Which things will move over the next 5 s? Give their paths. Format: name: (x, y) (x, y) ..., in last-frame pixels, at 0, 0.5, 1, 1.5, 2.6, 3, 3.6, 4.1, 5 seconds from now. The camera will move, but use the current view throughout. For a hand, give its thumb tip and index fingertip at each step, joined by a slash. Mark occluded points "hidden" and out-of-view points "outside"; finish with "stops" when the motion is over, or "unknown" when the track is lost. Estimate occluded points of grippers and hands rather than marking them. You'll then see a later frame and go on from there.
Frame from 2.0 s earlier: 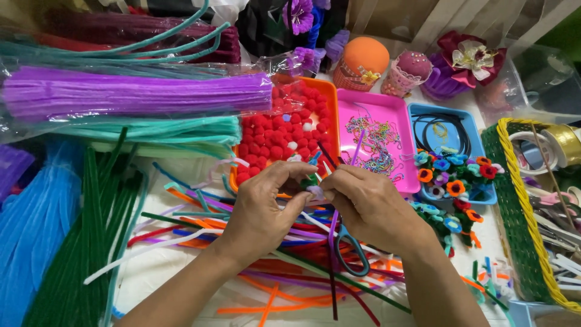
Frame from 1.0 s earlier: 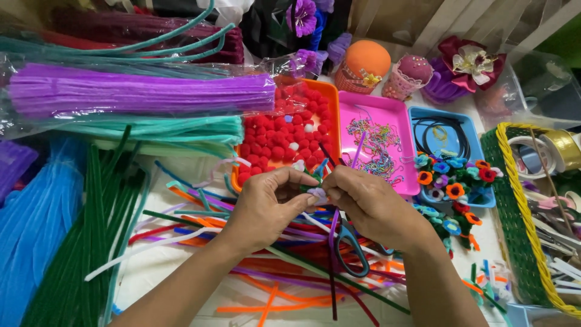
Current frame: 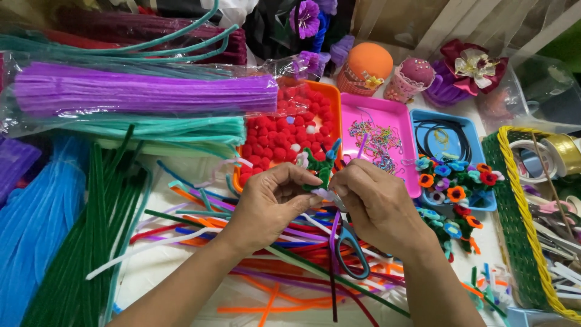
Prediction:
small pipe-cleaner flower bouquet: (322, 173) (324, 169) (326, 168) (325, 168) (310, 170) (306, 169) (316, 185) (321, 197) (318, 209)
left hand: (320, 201)/(319, 182) (321, 202)/(322, 185) (323, 199)/(325, 185) (323, 199)/(325, 188) (317, 199)/(319, 186) (315, 196)/(317, 185) (325, 200)/(312, 183) (317, 194)/(320, 189) (314, 197)/(311, 207)
right hand: (339, 180)/(334, 190) (347, 183)/(344, 195) (344, 190)/(342, 200) (344, 189)/(341, 205) (335, 195)/(337, 207) (339, 192)/(335, 201) (330, 190)/(337, 200) (330, 187)/(334, 198) (327, 194)/(331, 203)

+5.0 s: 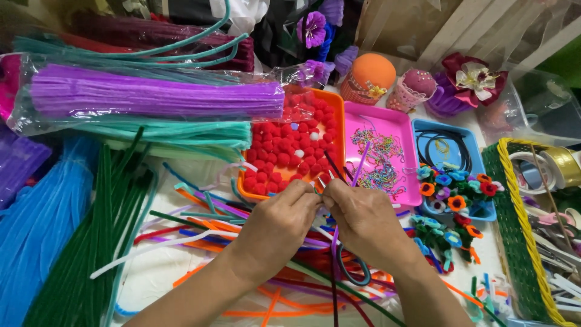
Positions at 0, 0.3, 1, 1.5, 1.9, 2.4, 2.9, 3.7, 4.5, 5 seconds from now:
small pipe-cleaner flower bouquet: (320, 213) (325, 215) (319, 209) (322, 216) (327, 223) (326, 224) (323, 225) (312, 211) (317, 210) (308, 210)
left hand: (317, 201)/(314, 211) (307, 200)/(312, 210) (306, 197)/(315, 184) (317, 201)/(320, 190) (312, 201)/(320, 195) (310, 202)/(322, 186) (318, 185)/(322, 187) (309, 180)/(311, 184) (325, 218)/(327, 213) (306, 192)/(306, 190)
right hand: (330, 198)/(334, 208) (328, 197)/(336, 208) (323, 198)/(320, 188) (323, 196)/(317, 190) (328, 198)/(329, 205) (326, 195)/(312, 192) (330, 197)/(318, 193) (332, 198)/(325, 190) (329, 199)/(322, 191) (316, 214)/(320, 208)

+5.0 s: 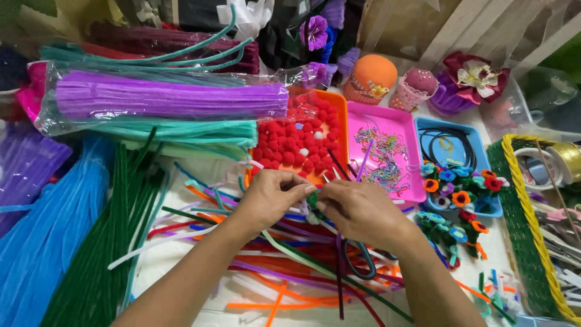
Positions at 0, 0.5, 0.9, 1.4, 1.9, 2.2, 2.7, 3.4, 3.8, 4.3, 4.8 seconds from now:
small pipe-cleaner flower bouquet: (313, 205) (306, 193) (306, 190) (312, 192) (309, 192) (311, 199) (313, 198) (324, 203) (322, 200) (322, 207) (325, 215)
left hand: (311, 188)/(312, 187) (308, 182)/(311, 181) (307, 181)/(309, 176) (306, 180)/(311, 174) (305, 177)/(310, 172) (305, 176)/(309, 170) (308, 181)/(312, 174) (320, 192)/(323, 186) (319, 180)/(321, 172) (321, 182)/(321, 174) (322, 175)/(322, 174)
right hand: (322, 209)/(325, 204) (309, 208)/(318, 198) (312, 202)/(319, 198) (309, 203)/(323, 190) (315, 199)/(322, 196) (319, 199)/(321, 199) (327, 194)/(329, 194) (334, 182)/(339, 188) (321, 186)/(317, 182) (313, 195)/(311, 190) (314, 195)/(318, 191)

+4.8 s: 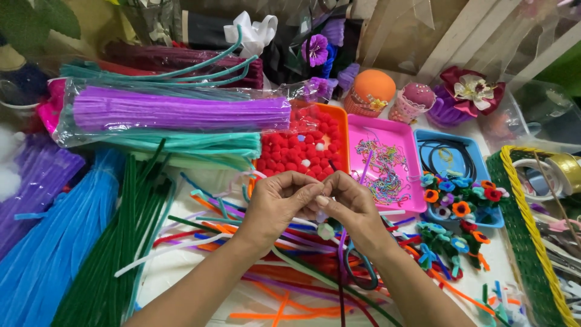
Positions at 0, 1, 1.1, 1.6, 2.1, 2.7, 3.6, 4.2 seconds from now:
small pipe-cleaner flower bouquet: (324, 224) (319, 216) (320, 216) (318, 204) (317, 208) (321, 212) (316, 209) (314, 211)
left hand: (321, 185)/(321, 184) (316, 183)/(320, 182) (318, 184)/(324, 179) (311, 186)/(318, 173) (317, 189)/(318, 177) (315, 191)/(317, 178) (313, 190)/(312, 173) (312, 190)/(312, 173)
right hand: (314, 204)/(317, 201) (329, 191)/(321, 194) (331, 186)/(323, 190) (334, 184)/(328, 191) (327, 187)/(321, 193) (329, 184)/(322, 189) (325, 188)/(322, 191) (321, 191)/(321, 194)

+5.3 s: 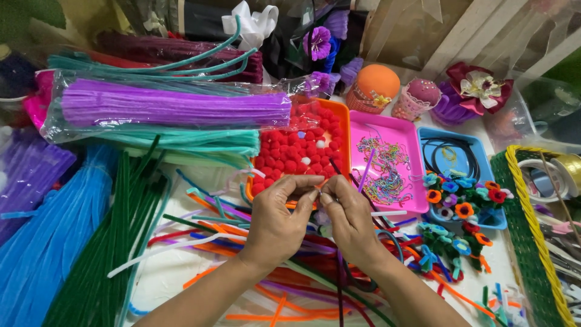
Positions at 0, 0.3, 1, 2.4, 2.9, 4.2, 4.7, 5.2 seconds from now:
small pipe-cleaner flower bouquet: (322, 223) (321, 227) (320, 225) (316, 220) (328, 211) (350, 230) (340, 228) (342, 226)
left hand: (312, 192)/(322, 176) (311, 194)/(320, 167) (319, 193)/(324, 168) (319, 191)/(317, 162) (340, 228)/(335, 186) (349, 255)/(345, 210) (343, 259)/(335, 209) (342, 256)/(340, 240)
right hand: (327, 195)/(322, 202) (324, 196)/(320, 204) (332, 195)/(326, 203) (323, 195)/(322, 200) (332, 179)/(329, 183) (371, 189)/(372, 196) (355, 218)/(356, 193) (354, 217)/(360, 199)

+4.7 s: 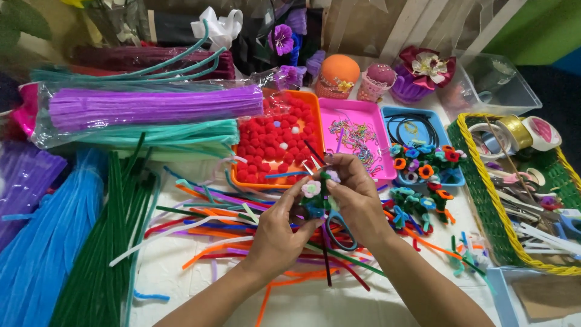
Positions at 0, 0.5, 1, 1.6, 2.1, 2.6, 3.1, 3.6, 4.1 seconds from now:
small pipe-cleaner flower bouquet: (317, 193) (320, 194) (308, 195) (312, 188) (309, 195) (310, 190) (380, 193) (429, 192) hidden
left hand: (322, 219)/(310, 177) (323, 220)/(320, 207) (304, 209)/(304, 196) (316, 211)/(316, 203) (314, 213)/(313, 212) (307, 209)/(304, 208) (319, 219)/(324, 208) (304, 206)/(311, 200) (264, 179)/(269, 172)
right hand: (329, 183)/(327, 162) (328, 184)/(331, 168) (315, 181)/(320, 178) (319, 195)/(308, 182) (312, 197)/(301, 182) (313, 194)/(299, 182) (387, 196)/(368, 183) (441, 194)/(435, 186) (385, 185)/(386, 177)

